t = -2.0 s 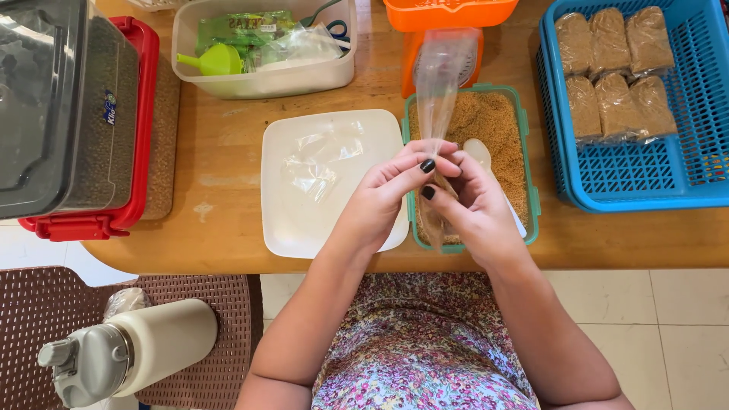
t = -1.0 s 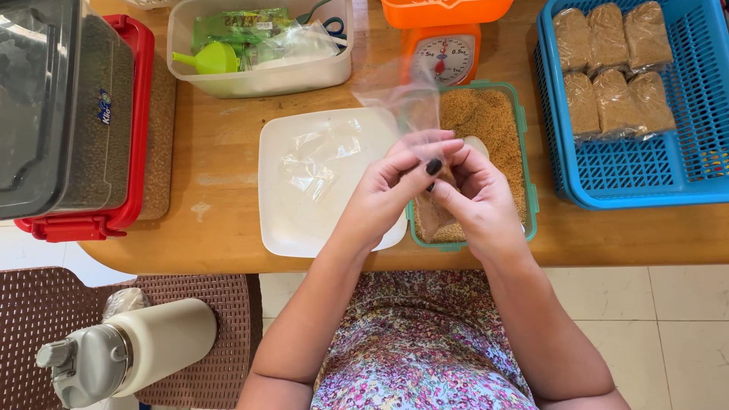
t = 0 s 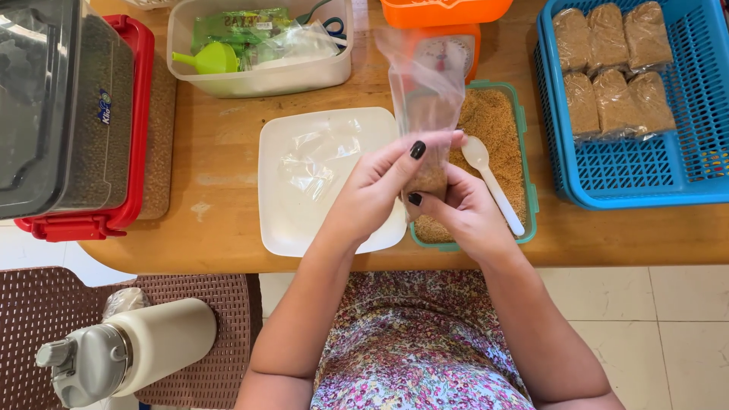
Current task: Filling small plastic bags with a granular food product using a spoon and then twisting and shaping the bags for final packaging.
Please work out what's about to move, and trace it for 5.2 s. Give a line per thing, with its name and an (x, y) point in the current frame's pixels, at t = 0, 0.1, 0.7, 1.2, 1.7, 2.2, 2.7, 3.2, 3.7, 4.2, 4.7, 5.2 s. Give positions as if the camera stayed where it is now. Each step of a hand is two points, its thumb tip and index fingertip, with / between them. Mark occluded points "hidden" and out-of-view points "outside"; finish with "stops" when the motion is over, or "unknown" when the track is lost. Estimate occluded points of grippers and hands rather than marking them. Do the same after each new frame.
small clear plastic bag of brown sugar: (426, 171) (422, 177) (419, 179) (422, 182) (418, 189) (412, 191) (421, 187) (421, 182) (422, 182) (422, 188) (414, 187) (421, 195)
left hand: (421, 148)/(457, 135) (416, 137)/(455, 133) (416, 130)/(439, 147) (417, 135)/(438, 147) (406, 146)/(427, 161) (400, 150)/(419, 166) (417, 137)/(432, 156) (409, 121)/(425, 142) (408, 122)/(423, 145) (411, 128)/(427, 147) (391, 121)/(403, 138) (402, 129)/(413, 146)
right hand: (415, 197)/(409, 180) (416, 198)/(406, 183) (408, 206)/(404, 186) (418, 190)/(415, 203) (413, 198)/(415, 192) (407, 201)/(408, 196) (422, 203)/(416, 201) (418, 215)/(428, 213) (420, 201)/(424, 200) (441, 181)/(430, 195) (429, 216)/(421, 213) (433, 232)/(430, 224)

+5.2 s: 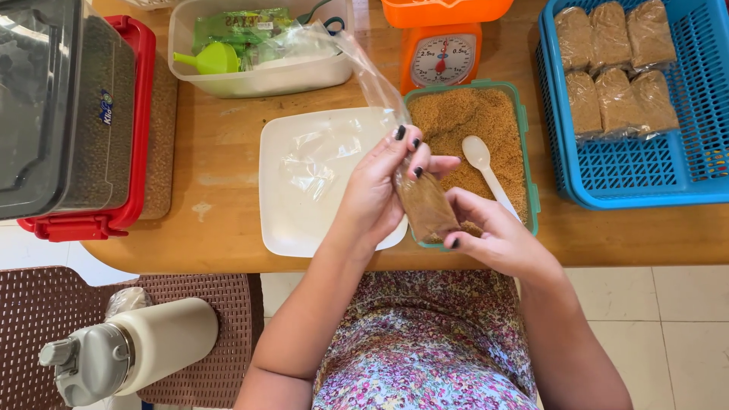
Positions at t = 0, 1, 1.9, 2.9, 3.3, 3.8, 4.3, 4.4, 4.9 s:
left hand: (403, 130)/(414, 147) (413, 131)/(425, 151) (422, 148)/(437, 164) (412, 153)/(424, 172) (412, 153)/(424, 172) (394, 139)/(410, 156) (411, 143)/(427, 160) (420, 143)/(437, 163) (437, 143)/(459, 164)
right hand: (434, 233)/(432, 225) (415, 233)/(418, 228) (423, 205)/(427, 173) (417, 210)/(421, 183) (415, 210)/(420, 183) (415, 216)/(410, 204) (421, 209)/(424, 201) (423, 205)/(424, 196) (429, 196)/(426, 179)

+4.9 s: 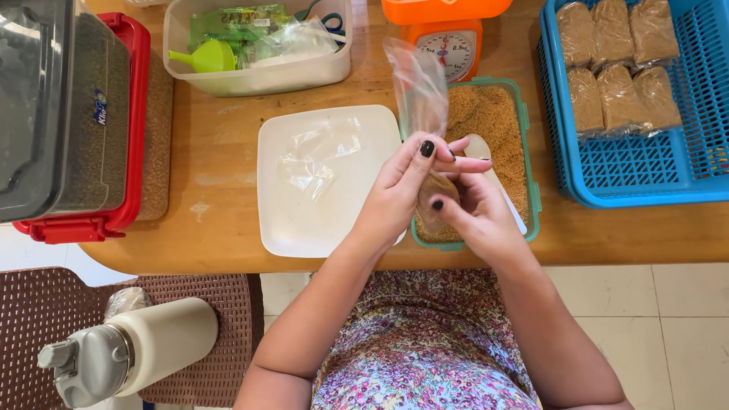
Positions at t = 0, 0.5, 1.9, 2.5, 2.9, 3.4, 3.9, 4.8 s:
small clear plastic bag of brown sugar: (433, 188) (435, 185) (416, 182) (434, 173) (430, 182) (424, 186) (423, 190) (423, 233)
left hand: (437, 144)/(459, 165) (432, 139)/(451, 159) (389, 121)/(405, 130) (425, 132)/(448, 141) (419, 142)/(437, 157) (412, 148)/(429, 163) (414, 149)/(429, 165) (419, 233)/(421, 244)
right hand: (430, 197)/(426, 179) (426, 220)/(423, 205) (441, 204)/(444, 224) (436, 191)/(446, 139) (427, 200)/(442, 158) (422, 204)/(434, 170) (417, 209)/(432, 161) (438, 227)/(428, 225)

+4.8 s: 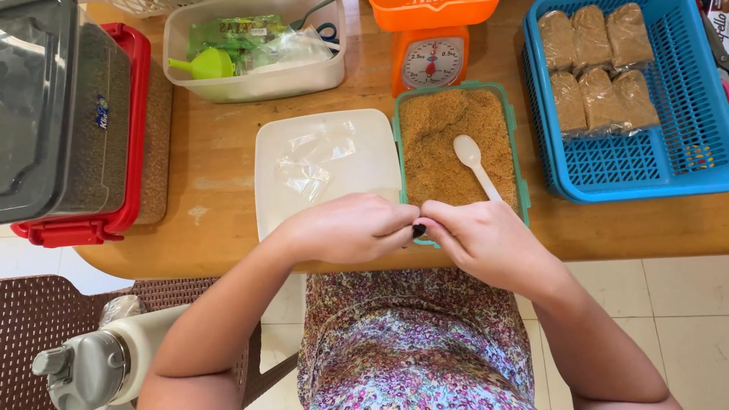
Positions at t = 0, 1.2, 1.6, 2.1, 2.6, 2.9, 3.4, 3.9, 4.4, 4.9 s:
small clear plastic bag of brown sugar: (417, 228) (509, 161) (416, 180) (423, 154) (427, 148) (433, 157) (423, 182) (438, 182) (428, 187) (427, 177)
left hand: (413, 226)/(415, 239) (471, 136)/(487, 133) (397, 163)/(416, 148) (407, 163)/(419, 141) (412, 163)/(423, 144) (427, 170)/(442, 150) (439, 149)/(446, 129) (432, 121)/(430, 89) (408, 91)/(398, 55) (427, 174)/(413, 122)
right hand: (431, 222)/(422, 220) (432, 169)/(417, 153) (443, 142)/(431, 158) (431, 130)/(425, 138) (437, 129)/(436, 124) (446, 136)/(435, 129) (433, 145)/(423, 138) (438, 135)/(424, 147) (421, 152)/(402, 158) (432, 140)/(428, 146)

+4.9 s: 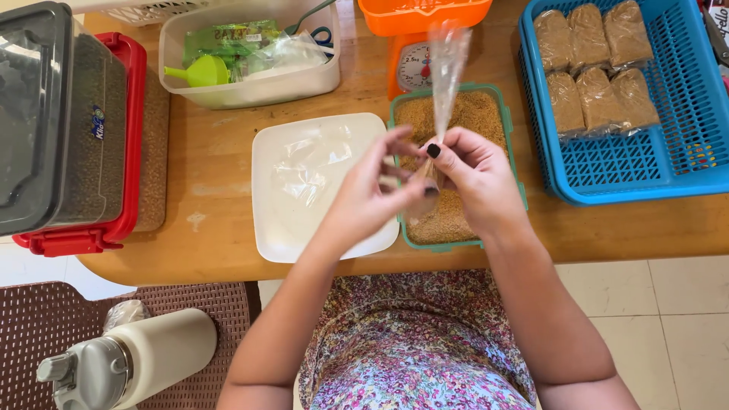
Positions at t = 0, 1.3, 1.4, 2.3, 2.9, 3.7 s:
small clear plastic bag of brown sugar: (424, 182) (409, 193) (414, 195) (428, 191) (406, 180) (420, 196)
left hand: (424, 180)/(409, 127) (421, 181)/(415, 176) (426, 181)/(423, 167) (421, 187)/(425, 188) (404, 165)/(406, 160) (417, 189)/(425, 183)
right hand: (429, 145)/(425, 151) (417, 214)/(420, 192) (420, 201)/(423, 194) (437, 174)/(435, 170) (411, 212)/(417, 212) (419, 224)/(417, 158)

